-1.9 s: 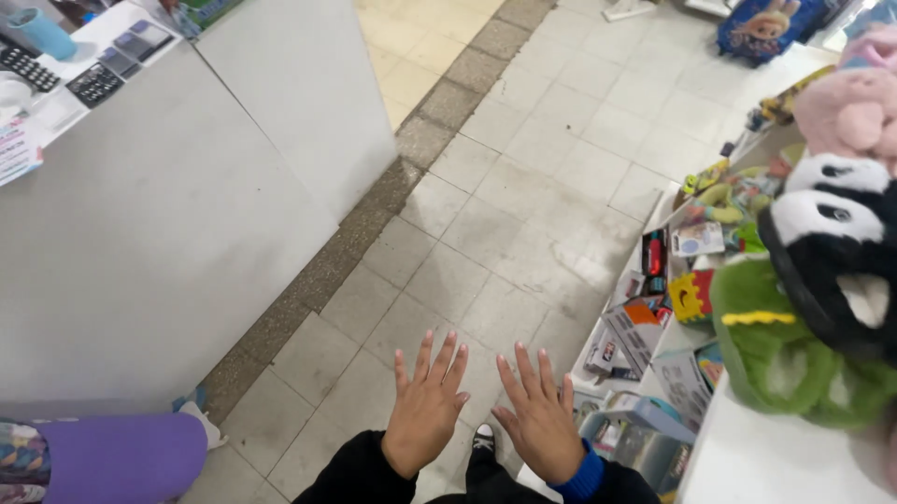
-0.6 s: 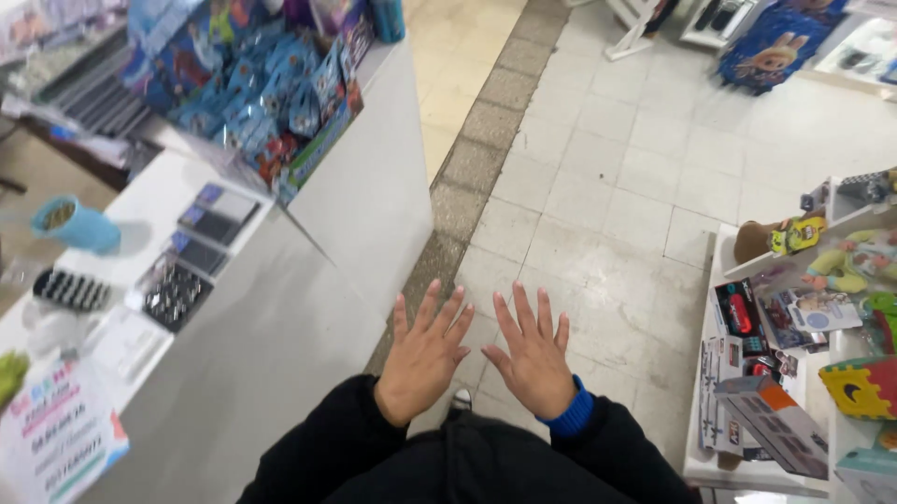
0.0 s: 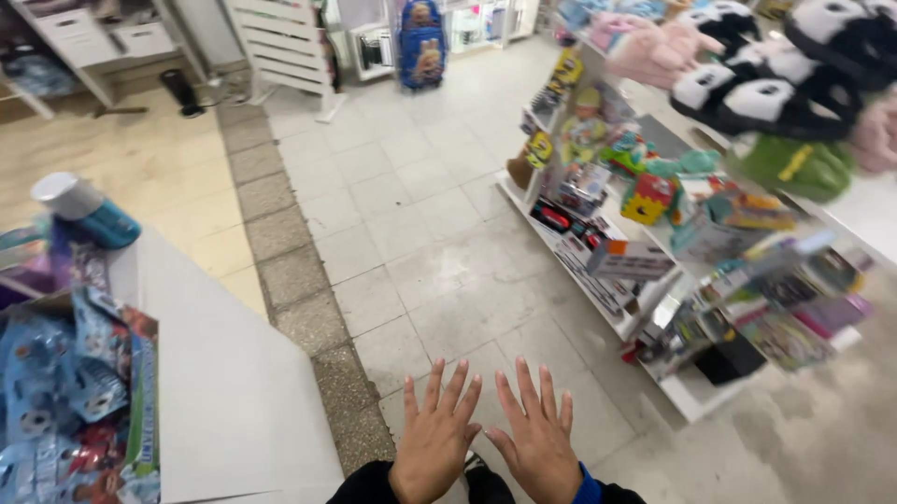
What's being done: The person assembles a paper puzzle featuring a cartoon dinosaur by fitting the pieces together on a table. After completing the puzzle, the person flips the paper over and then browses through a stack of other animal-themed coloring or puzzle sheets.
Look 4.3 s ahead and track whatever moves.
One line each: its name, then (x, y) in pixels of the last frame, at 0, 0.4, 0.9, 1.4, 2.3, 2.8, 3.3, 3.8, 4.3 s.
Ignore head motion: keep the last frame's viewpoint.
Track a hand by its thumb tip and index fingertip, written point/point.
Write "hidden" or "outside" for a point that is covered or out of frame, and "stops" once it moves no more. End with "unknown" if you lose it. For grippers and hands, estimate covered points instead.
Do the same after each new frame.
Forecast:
left hand: (477, 427)/(477, 378) (504, 444)/(521, 400) (525, 484)/(558, 440) (577, 467)/(617, 418) (649, 393)/(678, 317) (653, 384)/(672, 314) (634, 411)/(662, 342) (628, 455)/(662, 392) (634, 458)/(667, 397)
right hand: (487, 432)/(498, 371) (515, 454)/(549, 406) (535, 496)/(589, 470) (600, 477)/(665, 457) (681, 407)/(791, 392) (679, 409)/(785, 392) (644, 429)/(744, 419) (634, 460)/(720, 445) (637, 457)/(722, 437)

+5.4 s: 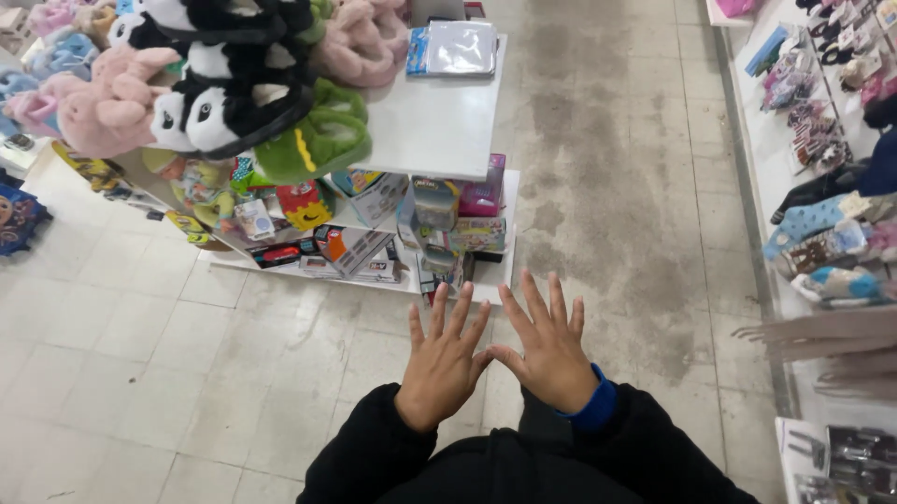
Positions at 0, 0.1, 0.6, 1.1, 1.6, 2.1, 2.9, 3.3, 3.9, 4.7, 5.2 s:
long-necked dinosaur coloring puzzle pack: (458, 49) (458, 49) (458, 49) (458, 49) (458, 49) (456, 79) (432, 139) (451, 159) (456, 152) hidden hidden
rabbit coloring puzzle pack: hidden hidden hidden hidden hidden hidden (462, 45) (462, 45) (478, 43) (469, 114) (478, 85)
left hand: (492, 353)/(484, 302) (502, 302)/(491, 257) (506, 134)/(487, 100) (485, 91)/(471, 66) (467, 81)/(448, 67) (474, 82)/(432, 83) (432, 143)/(433, 142) (449, 157)/(419, 169) (479, 125)/(443, 133) (484, 153)/(453, 144) (508, 152)/(456, 144)
right hand: (488, 350)/(502, 288) (497, 309)/(507, 247) (509, 123)/(505, 74) (486, 73)/(468, 56) (480, 71)/(455, 57) (494, 86)/(464, 52) (509, 121)/(463, 93) (474, 101)/(453, 38) (476, 41)/(459, 20) (483, 151)/(454, 145) (516, 151)/(476, 136)

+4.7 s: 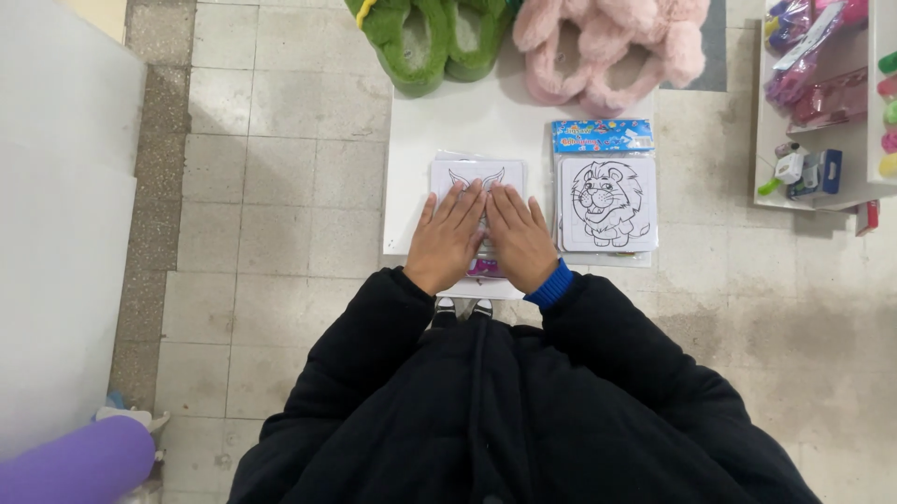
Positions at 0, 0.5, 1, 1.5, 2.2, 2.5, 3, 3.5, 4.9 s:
lion coloring puzzle pack: (607, 203) (607, 203) (607, 203) (590, 213) (513, 260) (490, 213) (478, 203) (488, 183) (488, 183)
standing elephant coloring puzzle pack: hidden hidden hidden hidden (608, 210) (608, 210) (608, 210) (608, 210) (500, 242)
left hand: (481, 234)/(482, 193) (487, 265)/(484, 196) (481, 220)/(492, 191) (550, 243)/(533, 192) (484, 236)/(461, 181) (455, 189)/(448, 164) (452, 206)/(431, 174) (554, 229)/(551, 190) (464, 194)/(460, 186)
right hand: (493, 234)/(491, 195) (487, 274)/(500, 221) (578, 241)/(656, 205) (637, 215)/(647, 198) (540, 244)/(539, 230) (539, 204)/(543, 171) (487, 221)/(521, 179) (593, 225)/(645, 185) (553, 220)/(553, 188)

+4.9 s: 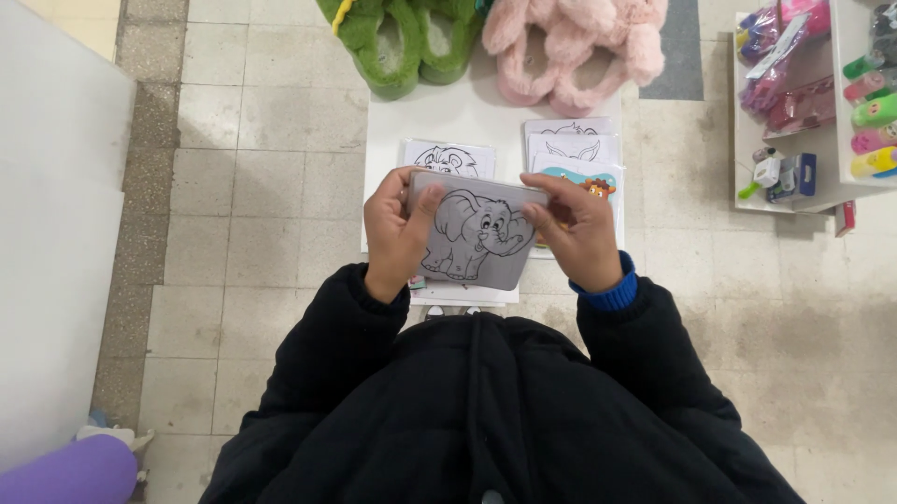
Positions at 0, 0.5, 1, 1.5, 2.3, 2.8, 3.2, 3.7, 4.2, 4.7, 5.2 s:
standing elephant coloring puzzle pack: (472, 231) (449, 190) (446, 189) (437, 184) (437, 184) (437, 184) (437, 184) (437, 184) (437, 184) hidden hidden
orange Fredy horse book: (577, 199) (577, 199) (577, 199) (577, 199) (539, 150) (459, 82) (454, 94) stops
stegosaurus coloring puzzle pack: hidden hidden hidden hidden (557, 213) (557, 213) (557, 213) (557, 213) (551, 243) (449, 204) (428, 190)
left hand: (438, 188)/(435, 181) (419, 181)/(396, 143) (424, 206)/(398, 167) (548, 253)/(545, 206) (492, 188)/(478, 124) (422, 123)/(406, 84) (477, 204)/(469, 155) (532, 249)/(517, 202) (514, 223)/(526, 217) (417, 181)/(424, 174) (417, 198)/(384, 159)
right hand: (525, 210)/(524, 180) (475, 167)/(485, 143) (455, 246)/(483, 177) (544, 253)/(566, 204) (574, 167)/(579, 150) (509, 91)/(520, 47) (495, 221)/(493, 170) (560, 251)/(601, 217) (581, 233)/(621, 202) (490, 242)/(500, 199) (458, 231)/(491, 182)

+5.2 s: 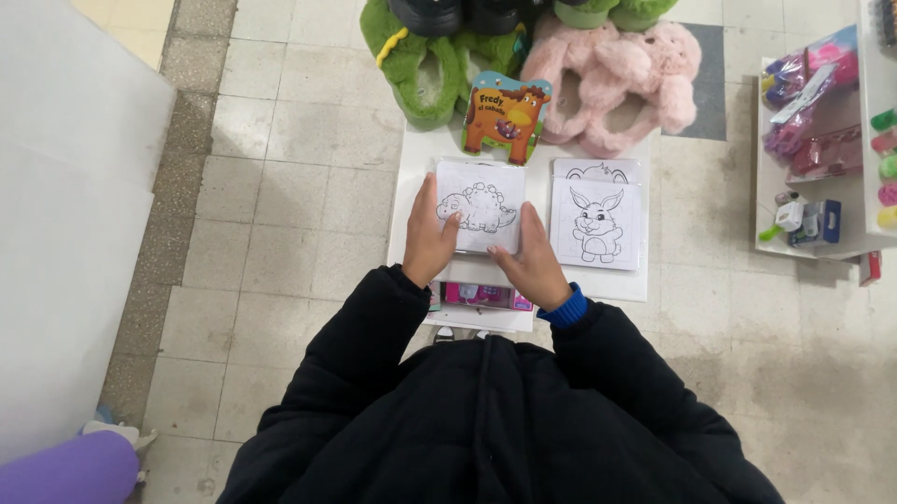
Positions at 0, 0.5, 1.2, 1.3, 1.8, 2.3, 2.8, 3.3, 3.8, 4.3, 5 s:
rabbit coloring puzzle pack: (596, 224) (596, 224) (595, 232) (593, 230) (533, 195) (480, 200) (470, 218) stops
baby elephant coloring puzzle pack: hidden hidden (616, 193) (616, 193) (616, 193) (616, 193) (616, 193) (616, 193) (614, 221) (625, 238) (540, 239)
left hand: (456, 215)/(429, 174) (496, 229)/(487, 184) (564, 238)/(568, 228) (552, 231)/(549, 239) (480, 197)/(504, 188) (440, 193)/(457, 178) (487, 252)/(445, 193) (524, 260)/(503, 200) (565, 289)/(555, 243) (549, 251)/(560, 227) (497, 244)/(516, 231)
right hand: (494, 250)/(530, 206) (541, 255)/(567, 211) (582, 268)/(655, 216) (570, 266)/(661, 204) (492, 279)/(512, 216) (483, 274)/(491, 223) (492, 248)/(506, 208) (548, 247)/(587, 210) (581, 260)/(656, 226) (638, 253)/(655, 226) (532, 279)/(562, 211)

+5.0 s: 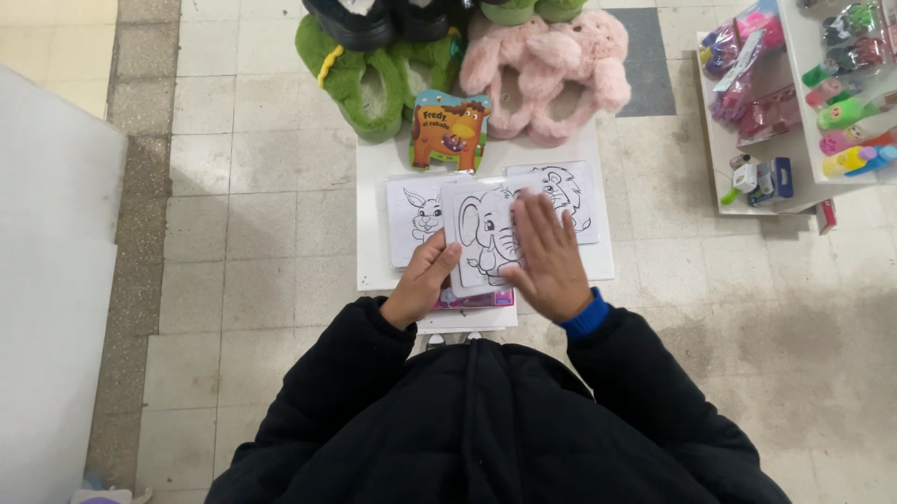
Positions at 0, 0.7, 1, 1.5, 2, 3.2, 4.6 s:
baby elephant coloring puzzle pack: (489, 234) (430, 223) (432, 217) (434, 214) (434, 214) hidden hidden
lion coloring puzzle pack: (556, 200) (556, 200) (556, 200) (556, 200) (552, 230) (470, 240) (444, 242)
left hand: (457, 246)/(475, 231) (401, 231)/(382, 206) (415, 237)/(396, 207) (529, 294)/(524, 251) (533, 276)/(510, 232) (415, 229)/(449, 223) (426, 232)/(389, 199)
right hand: (495, 275)/(515, 204) (452, 278)/(466, 222) (457, 264)/(469, 216) (538, 267)/(557, 231) (569, 240)/(605, 216) (466, 296)/(468, 241) (481, 232)/(499, 202)

